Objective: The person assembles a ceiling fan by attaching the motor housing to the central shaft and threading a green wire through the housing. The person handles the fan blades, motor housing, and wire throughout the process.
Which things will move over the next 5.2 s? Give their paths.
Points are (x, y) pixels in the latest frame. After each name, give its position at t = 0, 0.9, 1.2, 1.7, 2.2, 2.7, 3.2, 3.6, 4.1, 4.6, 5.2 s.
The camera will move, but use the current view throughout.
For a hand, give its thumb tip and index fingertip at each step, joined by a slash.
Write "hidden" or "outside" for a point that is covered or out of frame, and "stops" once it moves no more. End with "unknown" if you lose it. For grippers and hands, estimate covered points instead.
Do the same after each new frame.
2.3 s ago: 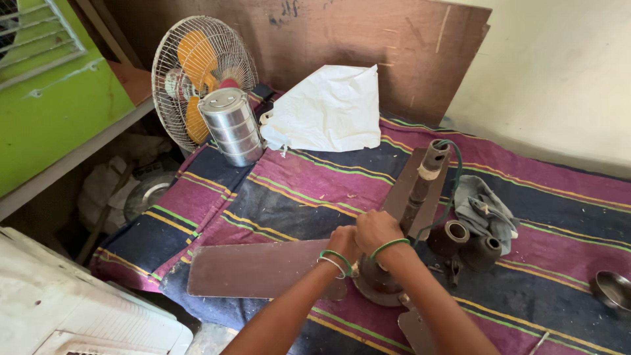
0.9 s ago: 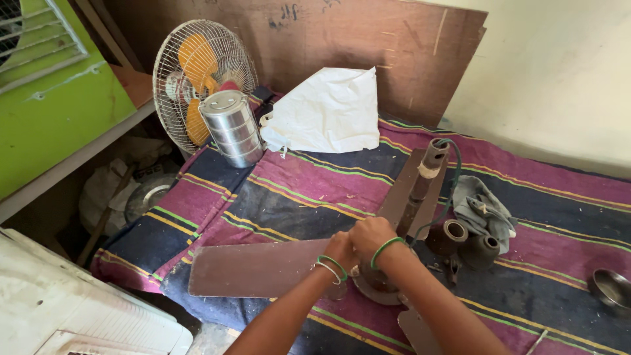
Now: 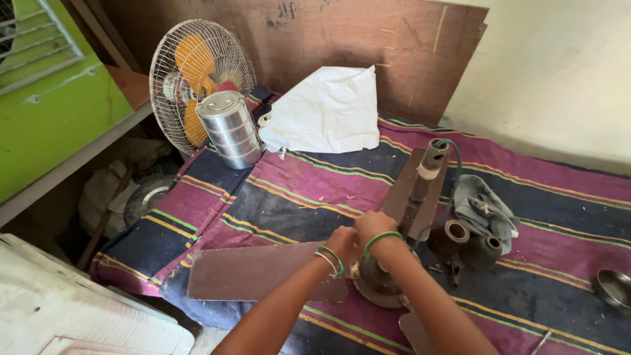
right hand: (364, 244)/(366, 234) (361, 242)/(364, 238) (366, 235)/(365, 227) (364, 244)/(364, 230) (360, 240)/(359, 230) (367, 242)/(367, 226) (363, 239)/(367, 231) (356, 246)/(357, 244) (365, 250)/(367, 246) (366, 239)/(366, 232) (367, 242)/(370, 227)

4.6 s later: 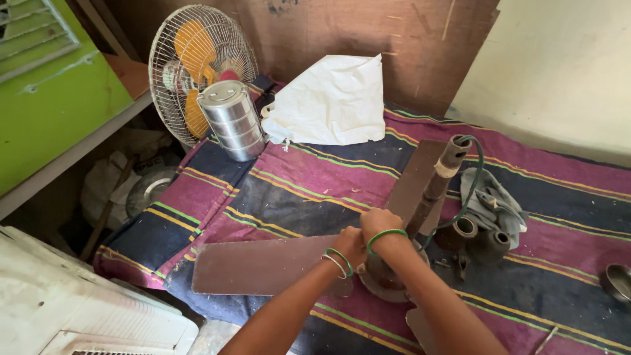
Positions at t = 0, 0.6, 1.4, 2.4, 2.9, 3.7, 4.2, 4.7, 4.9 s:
green and yellow screwdriver: hidden hidden hidden hidden (407, 265) (479, 291) (478, 306) (477, 316) (477, 316)
left hand: (365, 244)/(366, 242) (374, 250)/(368, 242) (372, 244)/(369, 243) (373, 252)/(371, 245) (385, 259)/(382, 246) (465, 304)/(459, 296) (468, 309)/(462, 305) (467, 308)/(462, 307) (459, 309)/(454, 308)
right hand: (371, 235)/(371, 228) (372, 238)/(376, 222) (375, 246)/(376, 240) (376, 247)/(374, 247) (406, 267)/(401, 254) (469, 276)/(461, 279) (469, 286)/(464, 289) (483, 258)/(502, 257) (488, 252)/(501, 235)

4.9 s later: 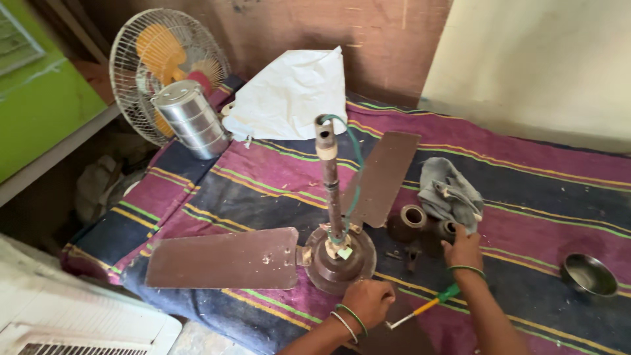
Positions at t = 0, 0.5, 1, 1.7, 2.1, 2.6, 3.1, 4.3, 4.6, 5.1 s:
dark grey conical fan canopy: (441, 236) (433, 233) (426, 199) (359, 117) (311, 133) (293, 152) (295, 162) (306, 162) (305, 153) (308, 153)
left hand: (393, 299)/(390, 297) (398, 328)/(398, 324) (396, 268)/(395, 241) (323, 159)/(315, 114) (312, 164)/(307, 126) (286, 195)/(283, 122) (309, 198)/(309, 120) (327, 199)/(305, 118) (328, 188)/(307, 112) (331, 186)/(307, 111)
right hand: (442, 243)/(455, 226) (431, 241)/(453, 239) (427, 192)/(451, 180) (377, 98)/(408, 74) (328, 118)/(357, 92) (301, 147)/(326, 121) (303, 162)/(329, 119) (309, 187)/(323, 116) (307, 174)/(322, 108) (307, 166)/(324, 108)

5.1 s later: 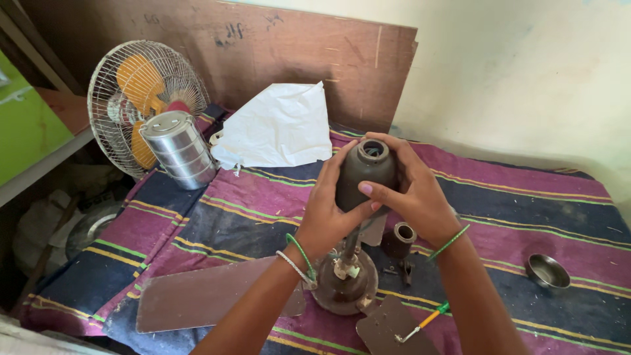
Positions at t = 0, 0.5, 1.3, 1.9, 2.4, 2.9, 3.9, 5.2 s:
dark grey conical fan canopy: (367, 177) (365, 201) (367, 199) (368, 195) (366, 201) (365, 200) (367, 181) (441, 197)
left hand: (382, 205)/(353, 141) (380, 224)/(349, 164) (381, 176)/(377, 143) (381, 187)/(377, 163) (380, 192)/(375, 172) (368, 220)/(356, 172) (370, 194)/(352, 144) (417, 206)/(406, 178)
right hand: (361, 188)/(368, 138) (362, 212)/(366, 161) (371, 200)/(370, 152) (363, 223)/(366, 157) (360, 231)/(364, 166) (369, 231)/(370, 172) (378, 189)/(385, 150) (439, 196)/(447, 177)

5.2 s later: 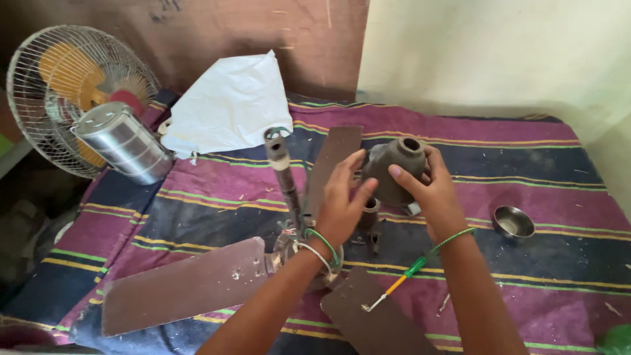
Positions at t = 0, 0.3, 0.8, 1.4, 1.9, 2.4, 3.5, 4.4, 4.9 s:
dark grey conical fan canopy: (396, 171) (413, 179) (401, 220) (400, 245) (387, 252) (345, 274) stops
brown cylindrical fan canopy: (368, 214) (372, 202) (363, 210) (387, 218) (410, 180) (365, 108) (308, 159) (312, 196) (317, 215)
green wire: (307, 182) (307, 182) (307, 182) (307, 182) (307, 182) (307, 182) (307, 182) (307, 182) (332, 162)
left hand: (374, 182)/(362, 152) (370, 207)/(371, 184) (370, 218)/(362, 209) (383, 212)/(366, 203) (421, 203)/(405, 143) (330, 171)/(294, 90) (322, 192)/(286, 126) (327, 219)/(301, 166) (330, 239)/(307, 189)
right hand: (396, 170)/(407, 148) (412, 176)/(421, 165) (399, 215)/(409, 210) (395, 233)/(409, 219) (395, 206)/(419, 152) (348, 143)/(410, 72) (304, 186)/(328, 123) (308, 205)/(324, 148) (330, 181)/(327, 179)

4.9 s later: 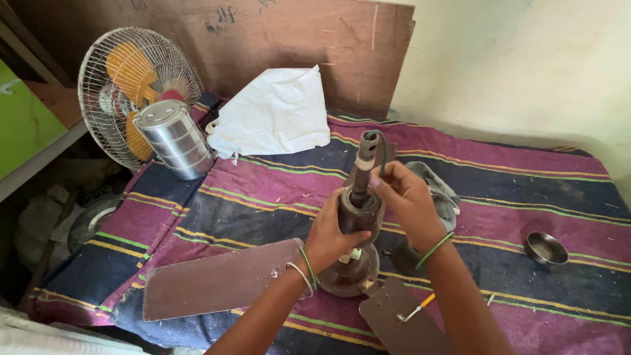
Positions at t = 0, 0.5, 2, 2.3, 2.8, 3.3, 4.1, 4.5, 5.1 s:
brown cylindrical fan canopy: (359, 212) (359, 219) (354, 254) stops
green wire: (383, 163) (414, 151) (392, 185) (398, 181) stops
left hand: (370, 234)/(350, 188) (368, 241)/(347, 195) (359, 265)/(349, 229) (355, 263)/(347, 229) (359, 263)/(348, 222) (357, 262)/(351, 223) (358, 261)/(348, 222) (355, 257)/(354, 231) (354, 255)/(355, 227)
right hand: (375, 181)/(372, 179) (413, 160)/(409, 171) (377, 221)/(375, 216) (362, 242)/(363, 228) (353, 259)/(357, 229) (355, 261)/(358, 233) (352, 257)/(357, 225) (353, 252)/(356, 230) (355, 249)/(357, 228)

